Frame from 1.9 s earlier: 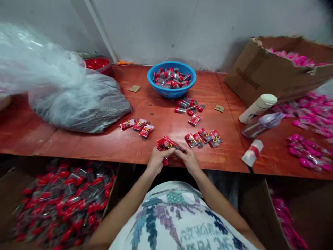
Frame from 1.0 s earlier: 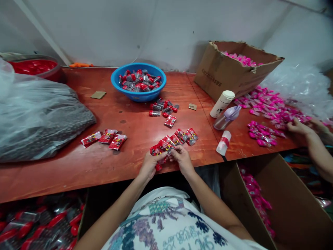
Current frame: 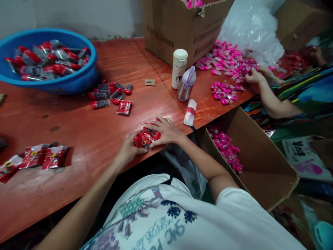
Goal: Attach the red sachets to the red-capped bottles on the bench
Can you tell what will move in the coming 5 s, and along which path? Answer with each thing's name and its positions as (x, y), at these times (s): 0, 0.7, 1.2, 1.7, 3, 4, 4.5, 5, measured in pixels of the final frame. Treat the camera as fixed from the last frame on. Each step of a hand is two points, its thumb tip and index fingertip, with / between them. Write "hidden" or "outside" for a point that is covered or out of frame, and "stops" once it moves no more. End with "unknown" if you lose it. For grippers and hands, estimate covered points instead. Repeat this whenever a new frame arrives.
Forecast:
stack of red sachets: (138, 141) (130, 157) (122, 172) (34, 214) outside (60, 165) (67, 166) (68, 168)
bunch of bottles in red sachets: (147, 137) (177, 157) hidden hidden hidden hidden hidden hidden
single red sachet: (124, 108) (124, 108) (124, 108) (124, 108) (19, 167) hidden hidden hidden
red-capped bottle: hidden hidden hidden hidden hidden (109, 114) (80, 156) (85, 156)
left hand: (147, 150)/(143, 132) (177, 163)/(184, 148) (134, 174)/(132, 157) (44, 201)/(39, 193) outside (58, 155)/(54, 155) (64, 155)/(60, 156) (62, 157)/(58, 158)
right hand: (151, 148)/(145, 126) (175, 167)/(175, 165) unknown

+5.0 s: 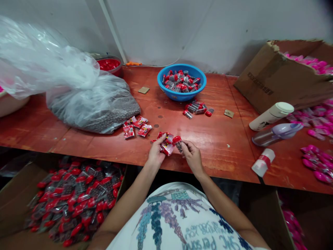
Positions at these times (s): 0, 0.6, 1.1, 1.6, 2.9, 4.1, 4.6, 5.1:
stack of red sachets: (166, 144) (164, 145) (165, 141) (167, 142) (169, 143) (172, 140) (172, 142) (173, 145)
red-capped bottle: (178, 143) (178, 145) (173, 149) (175, 148) (180, 147) stops
left hand: (167, 135)/(166, 135) (165, 136)/(164, 136) (168, 137)/(166, 137) (171, 138)/(169, 138) (178, 143)/(175, 142) (182, 146)/(175, 142) (183, 147)/(178, 145) (183, 147)/(179, 144)
right hand: (183, 144)/(179, 142) (182, 147)/(179, 144) (179, 148)/(174, 148) (181, 148)/(178, 146) (182, 150)/(181, 146) (186, 151)/(185, 146) (187, 151)/(186, 146) (186, 154)/(184, 145)

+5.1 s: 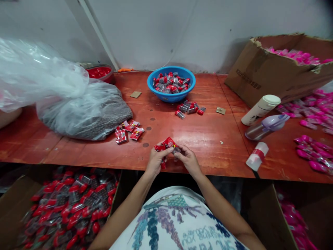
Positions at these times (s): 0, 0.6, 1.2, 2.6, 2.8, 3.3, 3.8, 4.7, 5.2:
stack of red sachets: (163, 147) (164, 148) (155, 145) (152, 146) (152, 145) (153, 147) (154, 147) (159, 147) (157, 149)
red-capped bottle: (174, 147) (211, 139) (213, 139) stops
red-capped bottle: (201, 110) (201, 110) (201, 110) (201, 110) (201, 110) (201, 110) (201, 110) (177, 143) (174, 150)
left hand: (173, 147)/(170, 144) (169, 145)/(167, 138) (155, 141)/(155, 138) (153, 143)/(156, 140) (154, 145)/(159, 146) (158, 145)/(156, 141) (158, 146)/(156, 143) (167, 144)/(165, 143) (162, 144)/(161, 142)
right hand: (176, 154)/(175, 145) (200, 142)/(201, 137) (177, 116)/(179, 111) (154, 153)/(156, 153) (155, 151)/(157, 150) (163, 144)/(164, 141) (190, 121)/(185, 117) (168, 148)/(172, 146) (172, 153)/(172, 143)

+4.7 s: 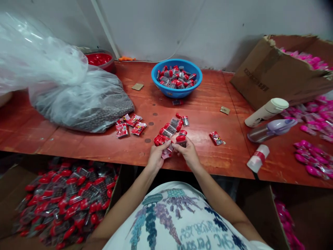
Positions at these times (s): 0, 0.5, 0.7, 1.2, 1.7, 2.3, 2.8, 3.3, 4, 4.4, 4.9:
stack of red sachets: (163, 144) (161, 146) (162, 146) (162, 145) (161, 144) (163, 143) (166, 141) (166, 141) (167, 145) (168, 148) (168, 150)
red-capped bottle: (181, 141) (178, 147) (179, 145) (179, 146) (180, 149) (182, 150) (182, 147) (181, 147) (183, 151) (183, 154) (187, 159)
left hand: (172, 142)/(169, 140) (166, 141)/(164, 139) (167, 142)/(165, 139) (172, 143)/(169, 141) (173, 144)/(169, 141) (175, 144)/(169, 138) (178, 145)/(173, 142) (178, 147)/(174, 142) (180, 150)/(175, 146) (180, 154)/(178, 149) (183, 157)/(177, 150)
right hand: (173, 146)/(176, 143) (177, 151)/(177, 141) (178, 149)/(178, 139) (178, 149)/(180, 139) (179, 152)/(178, 144) (180, 152)/(178, 143) (179, 152)/(182, 141) (179, 152)/(179, 145) (180, 155)/(181, 150) (184, 158)/(183, 152) (183, 160)/(185, 156)

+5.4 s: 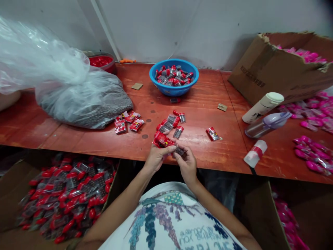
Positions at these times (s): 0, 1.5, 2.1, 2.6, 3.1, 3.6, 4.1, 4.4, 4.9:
red-capped bottle: (178, 149) (173, 138) (205, 134) stops
red-capped bottle: (178, 132) (178, 132) (178, 132) (178, 132) (177, 139) (175, 143) (177, 143) (177, 143) (175, 145)
left hand: (175, 147)/(168, 132) (173, 143)/(170, 136) (171, 144)/(169, 141) (164, 141)/(160, 138) (161, 135)/(159, 134) (164, 135)/(161, 133) (164, 134)/(162, 133) (166, 135)/(163, 135) (167, 136)/(163, 135)
right hand: (177, 154)/(178, 147) (175, 144)/(175, 136) (202, 139)/(207, 133) (179, 133)/(179, 128) (176, 140)/(176, 135) (172, 146)/(173, 138) (175, 145)/(177, 137) (174, 145)/(175, 137) (174, 147)/(172, 139)

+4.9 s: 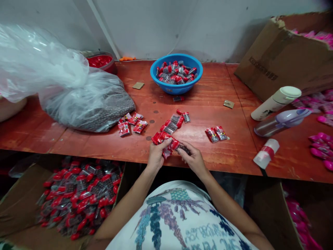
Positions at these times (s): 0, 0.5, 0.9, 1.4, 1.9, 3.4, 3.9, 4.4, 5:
stack of red sachets: (162, 142) (165, 139) (165, 140) (163, 141) (164, 142) (146, 150) (152, 149) (154, 148) (159, 146)
red-capped bottle: (180, 147) (181, 146) (182, 147) (177, 147) (176, 146) (204, 136) stops
red-capped bottle: (166, 130) hidden hidden hidden hidden (156, 138) (162, 144) (167, 151) (169, 150)
left hand: (172, 140)/(167, 138) (177, 146)/(173, 141) (177, 145)/(172, 139) (176, 146)/(172, 141) (175, 145)/(171, 141) (150, 142)/(148, 141) (156, 141)/(154, 140) (160, 141)/(157, 141) (170, 148)/(167, 144)
right hand: (180, 150)/(177, 141) (180, 150)/(181, 147) (180, 151)/(181, 148) (178, 153)/(177, 142) (181, 153)/(180, 143) (165, 142)/(165, 135) (170, 148)/(169, 142) (170, 154)/(168, 146) (172, 154)/(172, 148)

